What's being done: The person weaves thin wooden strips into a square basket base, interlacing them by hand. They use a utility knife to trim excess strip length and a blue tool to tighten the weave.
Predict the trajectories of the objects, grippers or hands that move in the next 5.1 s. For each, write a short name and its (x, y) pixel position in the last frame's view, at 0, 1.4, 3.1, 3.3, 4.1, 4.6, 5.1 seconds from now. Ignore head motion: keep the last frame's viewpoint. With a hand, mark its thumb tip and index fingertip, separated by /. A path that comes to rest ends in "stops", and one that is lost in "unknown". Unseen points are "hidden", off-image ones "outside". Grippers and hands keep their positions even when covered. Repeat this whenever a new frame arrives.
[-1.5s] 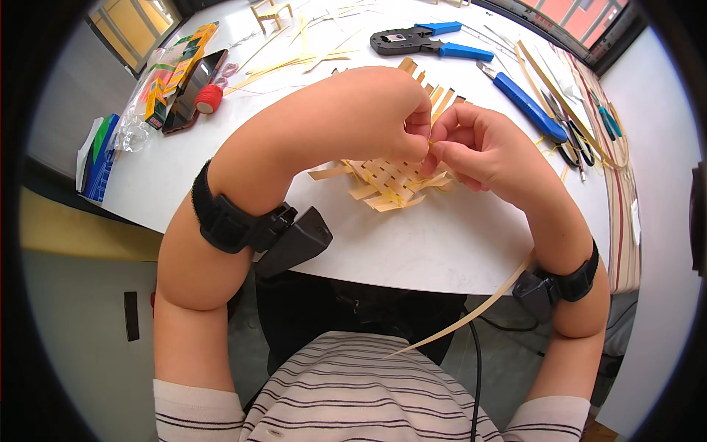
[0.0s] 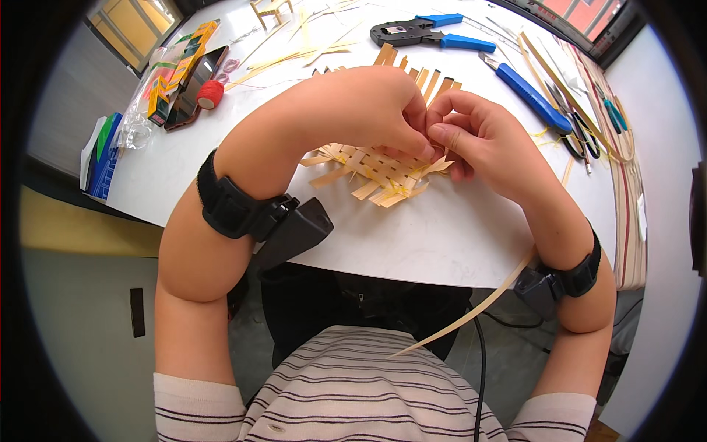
left hand: (421, 154)/(407, 144) (417, 136)/(399, 144) (404, 126)/(394, 124) (405, 139)/(396, 136) (414, 141)/(400, 139) (391, 130)/(376, 128) (365, 147)/(357, 143)
right hand: (434, 130)/(432, 134) (435, 137)/(432, 118) (435, 141)/(433, 138) (437, 135)/(434, 135) (438, 144)/(434, 138) (449, 145)/(449, 143) (463, 156)/(466, 153)

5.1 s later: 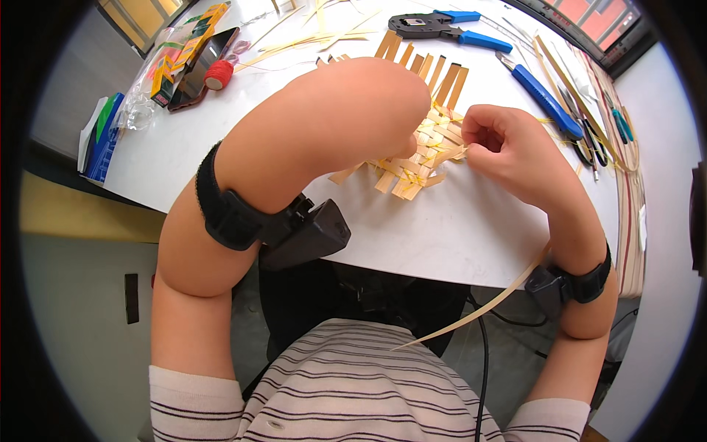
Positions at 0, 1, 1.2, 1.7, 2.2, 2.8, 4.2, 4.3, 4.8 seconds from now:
left hand: (379, 138)/(370, 133) (390, 120)/(384, 111) (391, 120)/(387, 113) (425, 138)/(427, 136) (425, 133)/(419, 127) (439, 130)/(434, 114) (405, 133)/(406, 119) (405, 140)/(401, 130) (406, 137)/(407, 131)
right hand: (477, 153)/(481, 151) (465, 125)/(460, 121) (470, 141)/(465, 134) (469, 147)/(465, 139) (466, 144)/(465, 135) (448, 140)/(450, 127) (453, 137)/(450, 131) stops

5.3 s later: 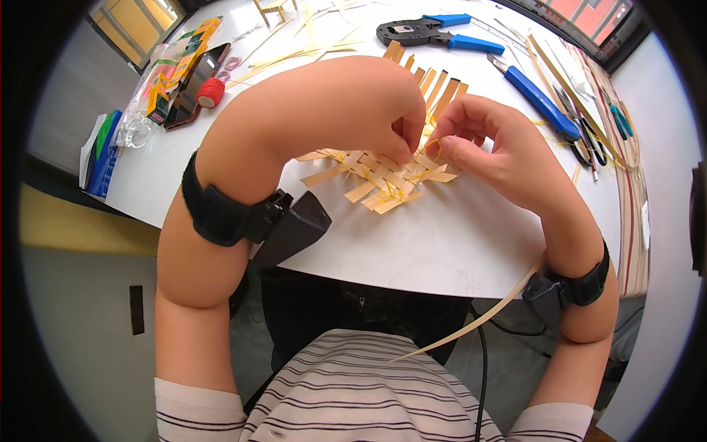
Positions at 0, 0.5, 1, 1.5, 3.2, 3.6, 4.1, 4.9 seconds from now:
woven wooden-strip basket base: (386, 141) (386, 142) (387, 143) (386, 141) (387, 141) (384, 132) (386, 124) (389, 124)
left hand: (398, 152)/(399, 144) (397, 148)/(381, 139) (402, 144)/(389, 129) (391, 135)/(386, 126) (415, 155)/(408, 141) (415, 146)/(397, 151) (414, 151)/(393, 155) (411, 152)/(395, 155)
right hand: (445, 145)/(443, 141) (443, 144)/(443, 139) (437, 165)/(437, 149) (439, 163)/(437, 152) (433, 140)/(433, 148) (434, 153)/(446, 135) (434, 144)/(425, 130) (435, 151)/(429, 146)

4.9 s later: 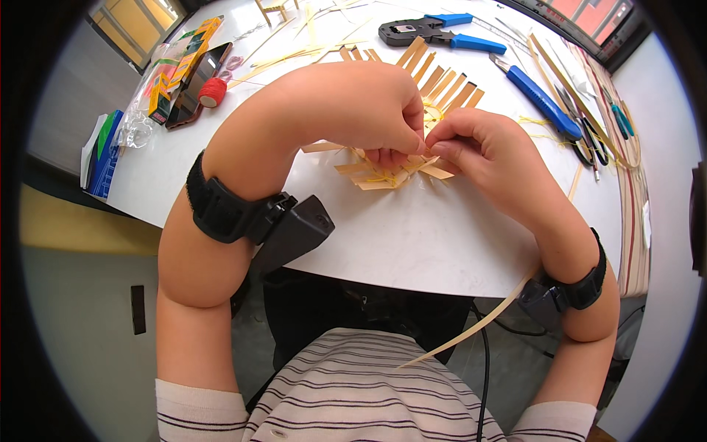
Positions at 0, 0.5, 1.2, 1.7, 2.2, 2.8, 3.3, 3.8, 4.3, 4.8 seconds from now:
woven wooden-strip basket base: (391, 124) (390, 125) (401, 129) (401, 126) (406, 121) (381, 116) (378, 119) (381, 125) (385, 122) (387, 121)
left hand: (413, 151)/(397, 154) (410, 149)/(397, 152) (397, 128)/(383, 129) (358, 103)/(344, 101) (418, 106)/(402, 113) (402, 130)/(387, 129) (398, 152)/(384, 149) (405, 119)/(392, 123) (411, 126)/(392, 125) (416, 134)/(398, 132)
right hand: (437, 150)/(431, 145) (440, 157)/(428, 149) (452, 145)/(459, 144) (467, 155)/(474, 156) (468, 161)/(475, 162) (461, 141)/(465, 139) (445, 125)/(445, 130) (445, 127)/(442, 130) (451, 151)/(448, 137) (450, 177)/(450, 160)

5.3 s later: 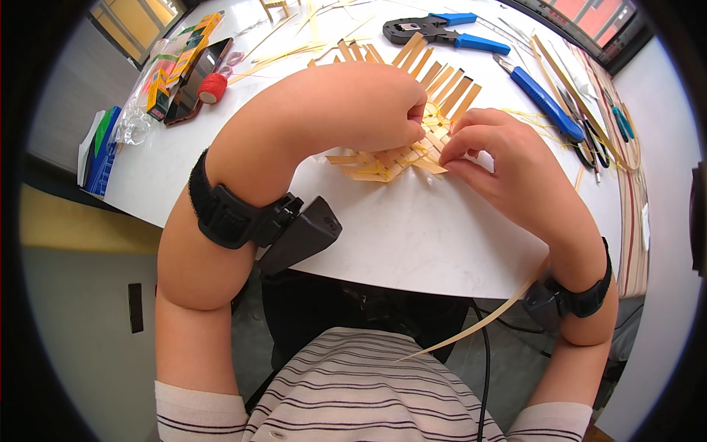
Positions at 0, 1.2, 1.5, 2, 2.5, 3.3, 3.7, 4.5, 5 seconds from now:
left hand: (413, 132)/(394, 130) (416, 150)/(389, 138) (419, 134)/(411, 128) (408, 125)/(393, 126) (413, 127)/(400, 121) (411, 157)/(390, 156) (382, 138)/(366, 133) (418, 143)/(407, 129) (418, 135)/(406, 121)
right hand: (455, 168)/(455, 160) (457, 136)/(461, 129) (453, 127)/(453, 121) (428, 143)/(435, 132) (434, 144)/(437, 141) (433, 149)/(427, 147) (438, 146)/(435, 142) (439, 143)/(428, 141) (440, 140)/(429, 137)

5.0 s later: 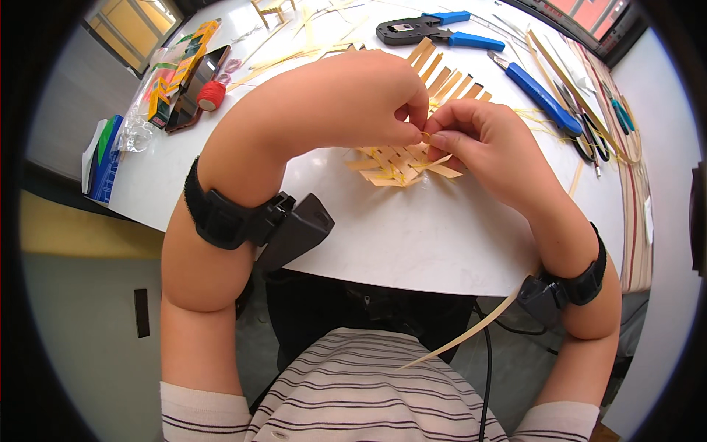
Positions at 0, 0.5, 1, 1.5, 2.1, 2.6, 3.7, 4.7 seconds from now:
woven wooden-strip basket base: (395, 125) (397, 125) (396, 124) (392, 123) (396, 126) (403, 130) (407, 127) (418, 127)
left hand: (414, 136)/(402, 122) (423, 142)/(406, 124) (417, 144)/(405, 131) (413, 152)/(396, 143) (417, 124)/(399, 124) (398, 132)/(379, 131) (428, 151)/(405, 138) (425, 134)/(407, 139)
right hand: (436, 139)/(425, 137) (440, 141)/(429, 139) (437, 139)/(427, 139) (437, 140)/(428, 140) (437, 147)/(430, 139) (446, 158)/(434, 151) (445, 148)/(438, 150) (457, 116)/(450, 112)

